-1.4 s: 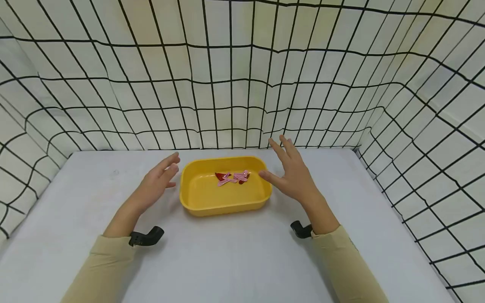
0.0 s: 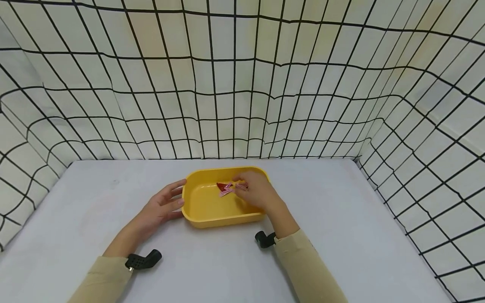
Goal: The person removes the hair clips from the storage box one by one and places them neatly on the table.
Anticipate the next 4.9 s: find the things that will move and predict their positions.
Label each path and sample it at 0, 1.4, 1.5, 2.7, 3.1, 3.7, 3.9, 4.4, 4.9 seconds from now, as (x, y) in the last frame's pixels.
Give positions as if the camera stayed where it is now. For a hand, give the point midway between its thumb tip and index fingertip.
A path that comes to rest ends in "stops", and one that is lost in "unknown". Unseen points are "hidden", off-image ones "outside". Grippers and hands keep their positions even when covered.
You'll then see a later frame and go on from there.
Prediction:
light pink hair clip: hidden hidden hidden (236, 181) (239, 177) (258, 173) (268, 172) (276, 170) (282, 173)
right hand: (225, 185) (229, 191) (228, 190) (225, 180) (229, 173) (248, 168) (257, 167) (267, 165) (272, 168)

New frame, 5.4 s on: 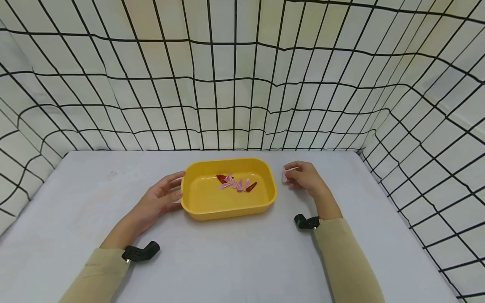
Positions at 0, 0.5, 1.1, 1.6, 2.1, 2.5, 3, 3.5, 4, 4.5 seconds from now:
dark red hair clip: (251, 187) (251, 187) (251, 187) (251, 187) (246, 189) (243, 190) (238, 192) (239, 189) (240, 186) (241, 184)
right hand: (275, 171) (275, 174) (273, 168) (248, 167) (231, 182) (227, 187) (229, 184) (227, 194) (230, 191) (228, 187)

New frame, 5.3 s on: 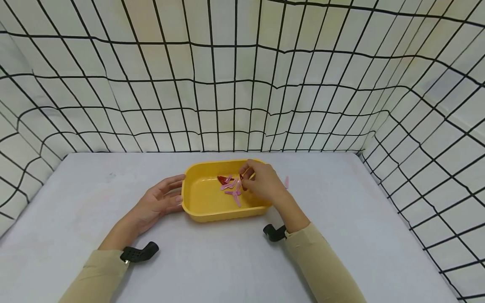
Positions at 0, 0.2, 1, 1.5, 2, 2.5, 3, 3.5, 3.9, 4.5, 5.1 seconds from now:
dark red hair clip: (242, 182) (247, 177) (276, 163) (290, 162) (294, 162) (301, 165) (298, 178) (297, 183) stops
right hand: (233, 177) (236, 173) (266, 159) (280, 157) (283, 157) (291, 161) (288, 174) (288, 178) (289, 176) (264, 165) (237, 175)

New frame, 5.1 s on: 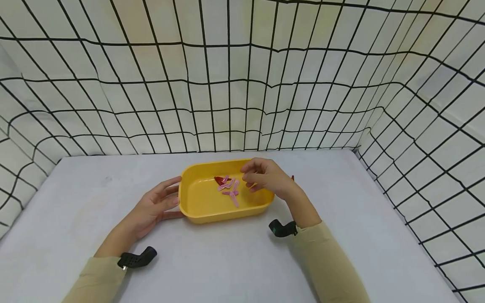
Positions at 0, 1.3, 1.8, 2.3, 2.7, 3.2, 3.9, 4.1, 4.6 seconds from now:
pink hair clip: (234, 200) (232, 195) (232, 182) (239, 177) (244, 167) (251, 168) (273, 167) (282, 163) (292, 161)
right hand: (234, 175) (223, 197) (222, 184) (232, 170) (233, 167) (240, 163) (263, 161) (272, 158) (284, 156)

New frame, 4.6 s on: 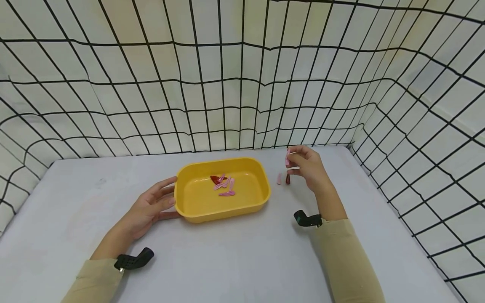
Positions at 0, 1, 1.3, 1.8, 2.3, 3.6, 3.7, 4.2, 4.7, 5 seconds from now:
pink hair clip: (287, 159) (297, 166) (297, 173) (295, 178) stops
right hand: (278, 154) (287, 162) (287, 170) (285, 174) (285, 174) (234, 169) (229, 171) (217, 182) (212, 191) (211, 192)

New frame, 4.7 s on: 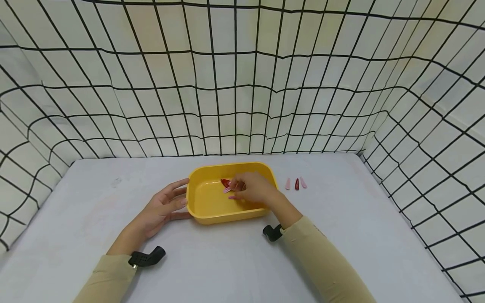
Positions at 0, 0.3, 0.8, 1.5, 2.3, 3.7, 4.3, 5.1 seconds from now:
pink hair clip: hidden hidden hidden (241, 190) (242, 185) (236, 180) (245, 175) (279, 171)
right hand: (222, 193) (221, 194) (219, 195) (229, 180) (232, 188) (228, 179) (234, 174) (269, 168)

